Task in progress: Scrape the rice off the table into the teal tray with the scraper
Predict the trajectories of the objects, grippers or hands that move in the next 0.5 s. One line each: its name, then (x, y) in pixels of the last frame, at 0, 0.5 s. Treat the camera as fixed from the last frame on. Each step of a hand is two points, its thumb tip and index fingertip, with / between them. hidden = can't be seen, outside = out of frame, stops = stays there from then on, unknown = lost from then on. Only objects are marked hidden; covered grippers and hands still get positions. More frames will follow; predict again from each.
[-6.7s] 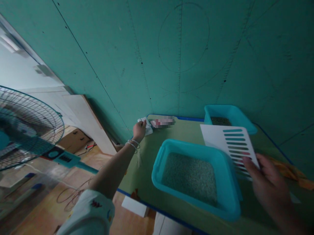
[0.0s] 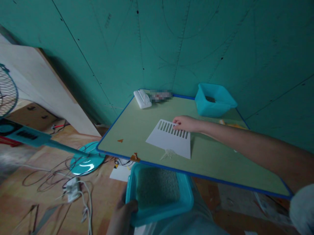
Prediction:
white slotted scraper: (171, 138) (165, 149)
right hand: (174, 129)/(174, 128) (168, 138)/(168, 137)

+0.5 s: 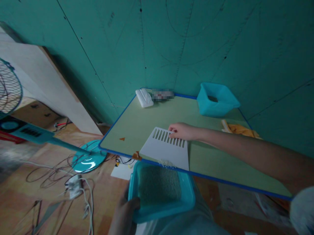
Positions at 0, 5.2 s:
white slotted scraper: (166, 148) (203, 141)
right hand: (169, 137)/(169, 136) (238, 110)/(236, 106)

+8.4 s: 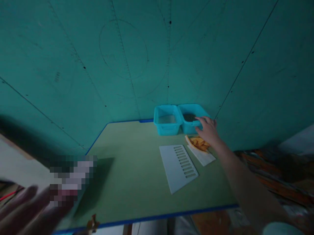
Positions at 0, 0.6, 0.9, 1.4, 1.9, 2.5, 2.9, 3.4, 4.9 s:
white slotted scraper: (178, 166) (178, 166) (178, 166) (176, 162) (165, 147) (145, 125) (146, 124) (147, 126) (147, 126)
orange cloth: (198, 143) (198, 143) (198, 143) (202, 139) (205, 138) (203, 140) (205, 139) (180, 157) (150, 195)
smartphone: hidden (79, 177) (79, 177) (79, 177) (79, 177) (79, 177) (79, 177) (79, 177) (106, 180)
right hand: (197, 126)/(196, 118) (188, 183)/(184, 169) (192, 170)/(189, 158) (195, 148)/(193, 143) (195, 147)/(192, 144) (196, 147)/(192, 145) (200, 143)/(196, 144) (180, 163)/(175, 161) (148, 195)/(146, 191)

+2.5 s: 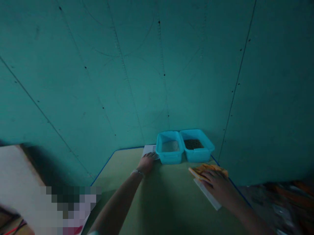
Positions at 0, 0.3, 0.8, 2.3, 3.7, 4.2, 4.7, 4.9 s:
orange cloth: (208, 172) (208, 171) (178, 195) outside (175, 185) (197, 173) stops
white paper tissue: (209, 195) (209, 195) (209, 195) (209, 195) (209, 195) (213, 197) (219, 195) (222, 196)
smartphone: (81, 212) (81, 212) (81, 212) (109, 217) hidden hidden (87, 204) (87, 204)
left hand: (156, 161)/(159, 156) (157, 162)/(159, 156) (156, 190)/(158, 176) (113, 218)/(106, 201) unknown
right hand: (204, 179)/(200, 176) (206, 175)/(203, 175) (182, 201)/(179, 198) outside (179, 178)/(169, 171) (211, 190)/(205, 179) (224, 202)/(212, 189) (222, 208)/(213, 191)

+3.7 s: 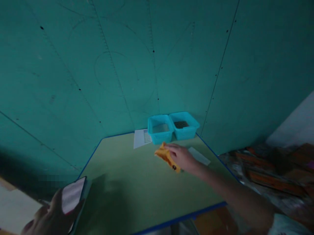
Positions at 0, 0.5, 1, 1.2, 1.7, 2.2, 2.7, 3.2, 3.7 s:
orange cloth: (168, 157) (186, 144) (186, 144) (186, 144) (180, 153) (198, 130) (197, 144) stops
white paper tissue: (200, 156) (197, 161) (201, 160) (203, 160) (196, 139) (178, 175) (212, 162) (119, 206) (146, 168)
right hand: (170, 152)/(161, 148) (195, 158)/(190, 151) (204, 165)/(195, 158) (203, 169)/(196, 159) (192, 144)/(191, 137) (170, 192)/(169, 174) (202, 176)/(202, 161) outside/(107, 213) (141, 184)/(142, 167)

